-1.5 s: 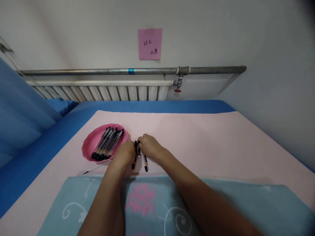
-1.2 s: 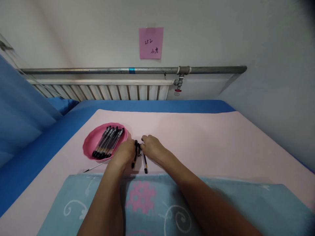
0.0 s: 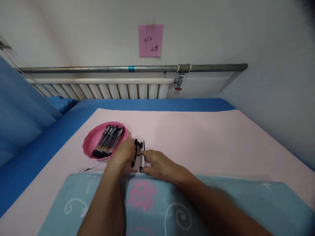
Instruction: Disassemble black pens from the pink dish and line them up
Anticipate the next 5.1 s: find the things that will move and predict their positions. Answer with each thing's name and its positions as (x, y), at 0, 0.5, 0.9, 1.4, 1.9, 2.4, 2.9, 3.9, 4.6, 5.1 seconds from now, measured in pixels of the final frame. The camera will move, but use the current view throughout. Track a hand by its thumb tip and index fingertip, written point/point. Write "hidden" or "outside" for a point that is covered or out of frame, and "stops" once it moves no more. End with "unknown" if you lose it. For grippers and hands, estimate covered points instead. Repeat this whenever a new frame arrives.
clear pen cap with black clip: hidden hidden hidden hidden hidden hidden hidden hidden (156, 141) (153, 146)
left hand: (135, 146)/(135, 148) (134, 147)/(135, 147) (135, 146)/(135, 149) (133, 146)/(135, 147) (134, 145)/(134, 147) (132, 147)/(135, 143) (150, 156)/(153, 156) (153, 155)/(153, 155) (159, 134)/(158, 130) (139, 139)/(140, 140)
right hand: (145, 169)/(140, 158) (143, 169)/(140, 159) (144, 166)/(141, 156) (144, 168)/(142, 150) (144, 169)/(141, 151) (143, 167)/(141, 153) (154, 150)/(151, 150) (154, 150)/(150, 150) (152, 144)/(151, 144) (151, 150)/(152, 145)

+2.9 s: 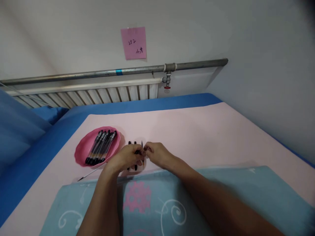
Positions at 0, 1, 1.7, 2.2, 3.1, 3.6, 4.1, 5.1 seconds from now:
thin black ink refill: (143, 150) (143, 150) (143, 150) (143, 150) (139, 156) stops
clear pen cap with black clip: hidden hidden (147, 141) (146, 147) (141, 151) stops
left hand: (142, 157)/(145, 157) (145, 156)/(145, 155) (148, 135)/(148, 130) (131, 141)/(132, 142) (129, 147)/(129, 151) (127, 149)/(128, 151) (129, 148)/(128, 149) (99, 140)/(100, 141)
right hand: (147, 150)/(144, 151) (147, 150)/(143, 151) (143, 145)/(142, 145) (144, 151)/(144, 146) (143, 158)/(138, 150) (144, 158)/(137, 150) (144, 159)/(139, 152) (149, 146)/(149, 147)

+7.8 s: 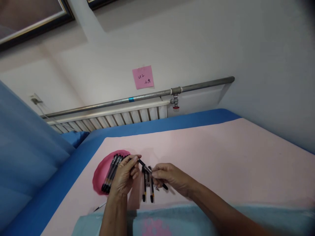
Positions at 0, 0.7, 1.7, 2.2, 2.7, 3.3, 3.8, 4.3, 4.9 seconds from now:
black pen with clear barrel: (153, 174) (152, 167) (159, 181) (156, 183) stops
thin black ink refill: hidden (135, 161) (133, 164) (138, 167) (147, 171) (160, 184) stops
left hand: (138, 156)/(140, 156) (124, 153)/(120, 159) (121, 154)/(119, 158) (128, 154)/(127, 158) (139, 156)/(137, 160) (142, 159)/(139, 162) (156, 166)/(152, 168) (153, 171)/(152, 171) (155, 161)/(156, 158)
right hand: (152, 175)/(154, 178) (155, 169)/(157, 171) (158, 179)/(158, 178) (159, 178)/(157, 178) (156, 181)/(157, 184) (160, 185)/(159, 178) (155, 172)/(155, 169) (168, 190)/(165, 192) (157, 170)/(156, 169)

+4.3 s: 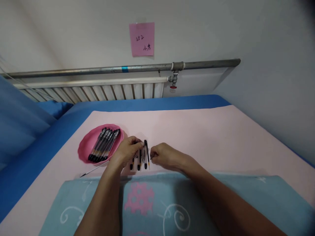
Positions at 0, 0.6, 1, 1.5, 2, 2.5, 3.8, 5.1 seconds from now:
clear pen cap with black clip: hidden (147, 141) (152, 145) (150, 150) (149, 153) stops
left hand: (144, 143)/(143, 144) (147, 134)/(148, 132) (138, 140)/(145, 136) (140, 142)/(146, 140) (139, 142)/(145, 141) (133, 147)/(133, 149) (132, 148)/(132, 148) (123, 130)/(123, 132)
right hand: (156, 160)/(153, 162) (148, 143)/(147, 142) (152, 148)/(152, 147) (148, 144)/(145, 142) (148, 146)/(146, 146) (149, 144)/(147, 142) (150, 148)/(146, 142) (147, 141)/(143, 141)

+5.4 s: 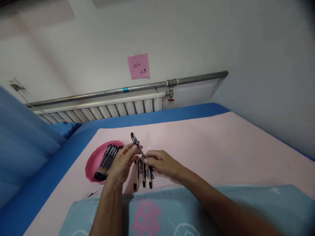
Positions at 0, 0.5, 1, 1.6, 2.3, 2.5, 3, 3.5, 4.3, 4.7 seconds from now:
black pen with clear barrel: (141, 151) (143, 162) (143, 165) (141, 163) (144, 158) (144, 158) (157, 160) (156, 171) stops
thin black ink refill: hidden hidden hidden hidden hidden hidden (119, 149) (129, 153) (140, 159) (159, 162)
clear pen cap with black clip: (134, 139) (109, 155) (124, 159) (123, 159) (113, 159) (119, 159) (104, 159) (115, 158) hidden hidden
left hand: (137, 146)/(139, 143) (113, 145)/(112, 145) (130, 146)/(133, 145) (129, 145)/(132, 144) (117, 143)/(116, 146) (125, 146)/(125, 145) (109, 144)/(107, 145) (118, 144)/(117, 146) (134, 149)/(134, 150) (143, 150)/(144, 151)
right hand: (144, 161)/(144, 165) (146, 167)/(146, 173) (145, 170)/(147, 171) (142, 165)/(142, 168) (146, 162)/(148, 163) (145, 160)/(147, 163) (157, 162)/(157, 165) (154, 170)/(153, 164) (152, 162)/(153, 166) (158, 162)/(158, 165)

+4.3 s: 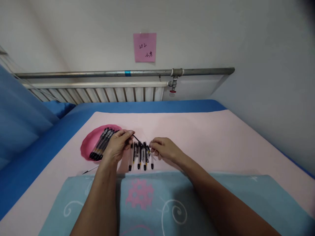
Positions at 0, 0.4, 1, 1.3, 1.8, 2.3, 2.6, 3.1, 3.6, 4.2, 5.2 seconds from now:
thin black ink refill: (139, 142) (157, 147) (159, 157) (159, 156) (159, 155) (155, 159) (154, 159) (154, 158) stops
clear pen cap with black clip: hidden hidden hidden hidden hidden hidden hidden hidden hidden (140, 148) (157, 140)
left hand: (135, 131)/(133, 133) (143, 134)/(143, 135) (145, 136)/(141, 138) (146, 137)/(144, 138) (145, 138)/(143, 139) (145, 138)/(143, 138) (146, 139)/(143, 140) (146, 139)/(143, 140) (150, 142)/(147, 140) (147, 138)/(147, 139) (141, 132)/(140, 129)
right hand: (150, 146)/(150, 150) (156, 147)/(155, 150) (158, 148)/(156, 149) (157, 147)/(155, 147) (157, 146)/(156, 147) (151, 149)/(152, 150) (151, 149)/(152, 148) (150, 148)/(152, 147) (151, 141)/(147, 142) (157, 158)/(158, 159) (157, 143)/(158, 142)

